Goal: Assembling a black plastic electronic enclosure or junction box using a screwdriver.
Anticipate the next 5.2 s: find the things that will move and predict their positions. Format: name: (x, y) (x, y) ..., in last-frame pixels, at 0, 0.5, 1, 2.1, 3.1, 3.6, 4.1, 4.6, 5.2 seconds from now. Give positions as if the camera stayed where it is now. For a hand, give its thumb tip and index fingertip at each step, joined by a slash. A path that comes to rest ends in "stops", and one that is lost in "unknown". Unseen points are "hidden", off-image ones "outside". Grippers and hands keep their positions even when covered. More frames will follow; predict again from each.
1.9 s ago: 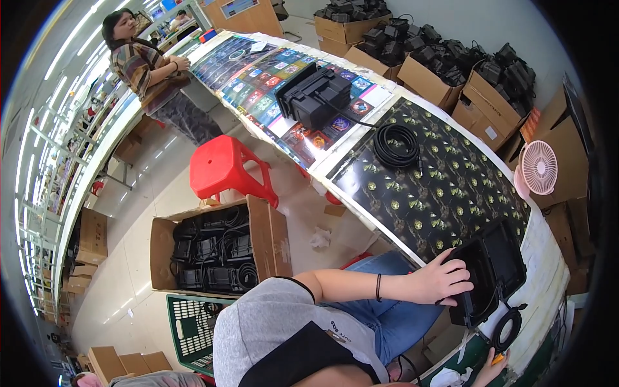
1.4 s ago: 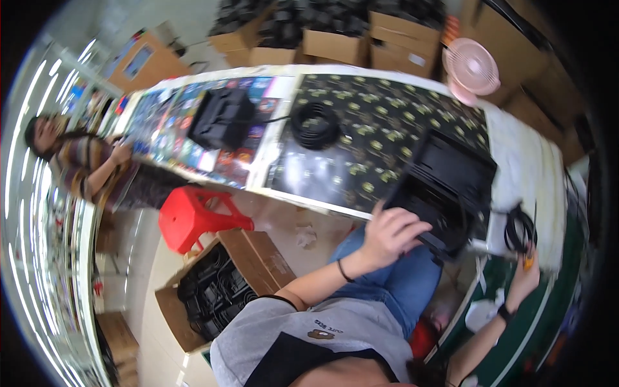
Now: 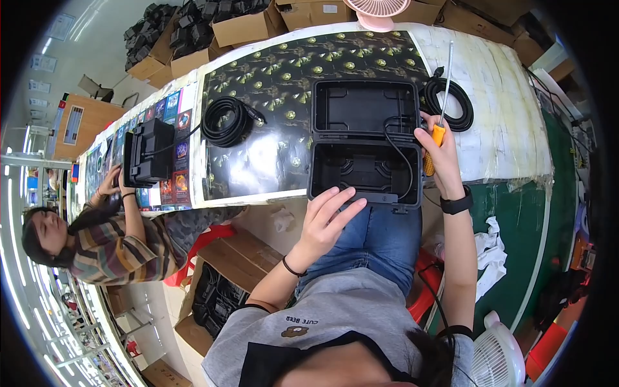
black plastic hinged enclosure: (366, 143) (368, 139) (376, 135) (376, 135) (369, 145) (371, 147) (376, 142) stops
orange-handled screwdriver: (441, 121) (448, 126) (448, 129) (449, 125) (457, 135) (459, 142) stops
left hand: (336, 210)/(360, 200) (310, 211)/(319, 205) (345, 154)/(354, 134) (360, 190)/(355, 165) (353, 210)/(351, 194) (347, 210)/(339, 200) (300, 179)/(286, 153) (314, 191)/(310, 161) (325, 209)/(319, 184)
right hand: (415, 129)/(429, 129) (420, 128)/(435, 133) (421, 128)/(435, 134) (426, 126)/(436, 132) (423, 141)/(443, 146) (426, 143)/(446, 152) stops

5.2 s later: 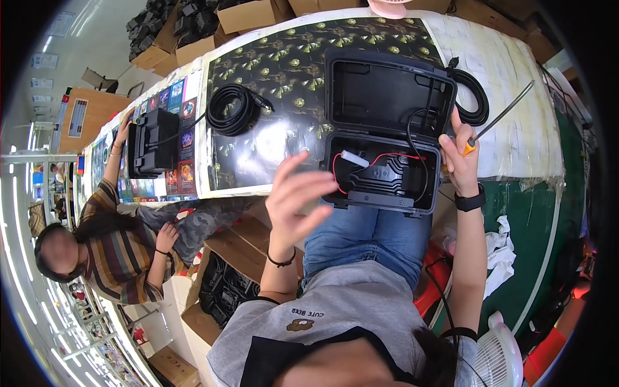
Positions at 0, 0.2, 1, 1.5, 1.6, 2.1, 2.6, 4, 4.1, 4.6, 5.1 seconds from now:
left hand: (334, 204)/(328, 177) (359, 216)/(357, 191) (352, 203)/(339, 192) (354, 202)/(335, 192) (355, 202)/(334, 190) (397, 219)/(404, 198) (412, 207)/(429, 191) (346, 201)/(345, 194) (346, 200)/(346, 193) (351, 198)/(320, 176) (359, 196)/(305, 161)

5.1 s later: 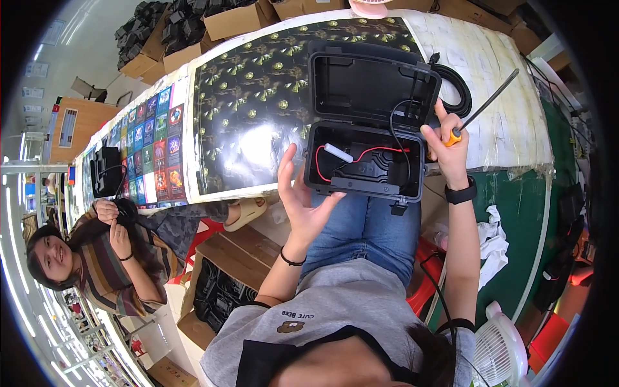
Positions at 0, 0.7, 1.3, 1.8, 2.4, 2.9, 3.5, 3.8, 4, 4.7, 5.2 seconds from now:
black plastic hinged enclosure: (370, 124) (373, 123) (365, 124) (366, 121) (364, 125) (360, 123) (358, 125) (355, 126) (356, 127) (352, 101) (352, 83)
orange-handled screwdriver: (464, 126) (480, 139) (465, 124) (449, 115) (449, 116) (449, 117) (438, 120) (438, 122) (439, 114) (427, 90) (478, 113)
left hand: (346, 192)/(290, 159) (344, 159)/(283, 126) (339, 135)/(304, 95) (336, 133)/(307, 118) (346, 161)/(320, 117) (325, 164)/(319, 137) (336, 185)/(339, 153) (335, 186)/(337, 157) (336, 184)/(338, 155) (333, 139)/(316, 99) (334, 122)/(330, 69)
right hand: (424, 127)/(447, 139) (436, 144)/(456, 151) (424, 123)/(442, 133) (415, 121)/(433, 127) (414, 126)/(434, 131) (413, 123)/(433, 132) (407, 141)/(417, 124) (409, 139)/(411, 111) (408, 128)/(415, 123) (407, 94)/(405, 79) (455, 115)/(454, 101)

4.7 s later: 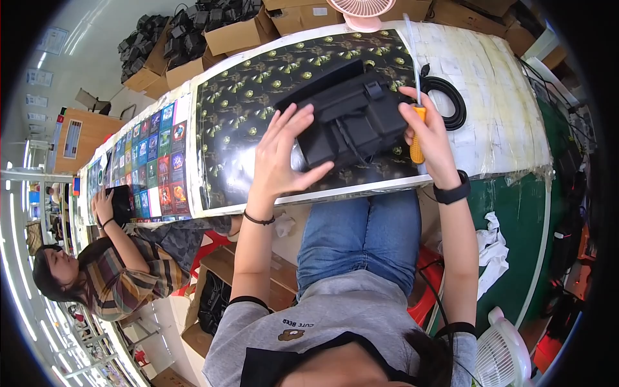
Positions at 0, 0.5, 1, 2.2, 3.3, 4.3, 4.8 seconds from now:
black plastic hinged enclosure: (344, 118) (344, 100) (336, 86) (304, 104) (301, 103) (297, 109) (296, 117)
orange-handled screwdriver: (418, 102) (469, 122) (483, 129) (384, 138) (360, 160) (337, 157) (346, 165)
left hand: (327, 156)/(309, 118) (328, 139)/(322, 87) (334, 114)/(329, 76) (302, 90)/(299, 64) (294, 129)/(235, 119) (293, 140)/(230, 132) (291, 147)/(230, 144)
right hand: (399, 107)/(397, 92) (446, 126)/(445, 111) (467, 129)/(463, 113) (410, 167)/(400, 132) (376, 176)/(359, 152) (367, 193)/(356, 158) (382, 196)/(359, 159)

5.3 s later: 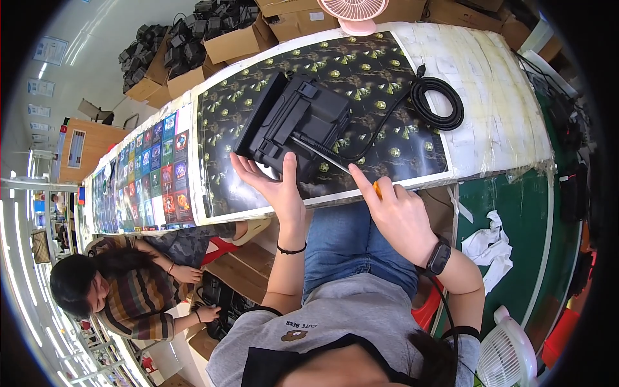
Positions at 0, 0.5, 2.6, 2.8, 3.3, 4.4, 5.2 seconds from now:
black plastic hinged enclosure: (295, 124) (294, 124) (381, 154) (387, 159) (385, 165) (168, 173) (170, 171)
orange-handled screwdriver: (346, 170) (335, 173) (481, 112) (489, 115) (479, 107) (382, 92) (566, 155)
coiled black power cable: (437, 103) (437, 103) (454, 107) (457, 110) (433, 104) (302, 122) (278, 117)
right hand: (383, 197)/(357, 163) (364, 203)/(351, 169) (432, 130)/(460, 133) (446, 124)/(468, 132) (446, 119)/(465, 125) (379, 109)/(384, 105) (562, 160)/(572, 159)

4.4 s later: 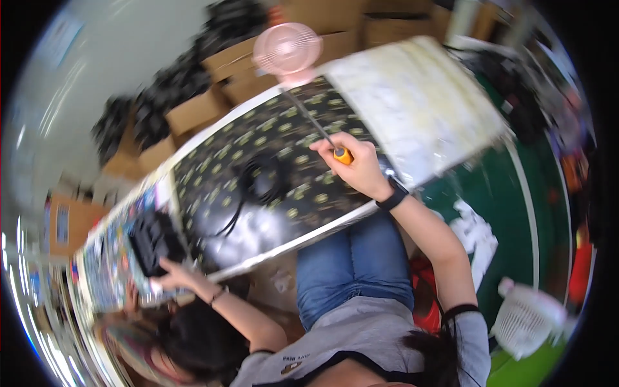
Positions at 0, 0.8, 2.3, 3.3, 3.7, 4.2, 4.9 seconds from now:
orange-handled screwdriver: (325, 135) (522, 117) (458, 126) (547, 137) (503, 105) (505, 88) (495, 82)
coiled black power cable: (263, 179) (245, 178) (210, 196) stops
black plastic hinged enclosure: (539, 127) (539, 127) (502, 134) (489, 150) (465, 147) (366, 167) (363, 170)
coiled black power cable: hidden hidden hidden (526, 140) (461, 91) (370, 96) (370, 96)
left hand: (161, 257)/(150, 277) (248, 196)/(247, 182) (293, 213)/(291, 197) (420, 214)/(439, 203) (415, 191)/(428, 183) (349, 223)/(363, 206) (353, 226)/(368, 212)
right hand: (325, 151)/(329, 147) (520, 124)/(529, 117) (471, 140)/(479, 134) (532, 127)/(528, 127) (482, 109)/(477, 111) (492, 87)/(491, 87) (496, 96)/(497, 93)

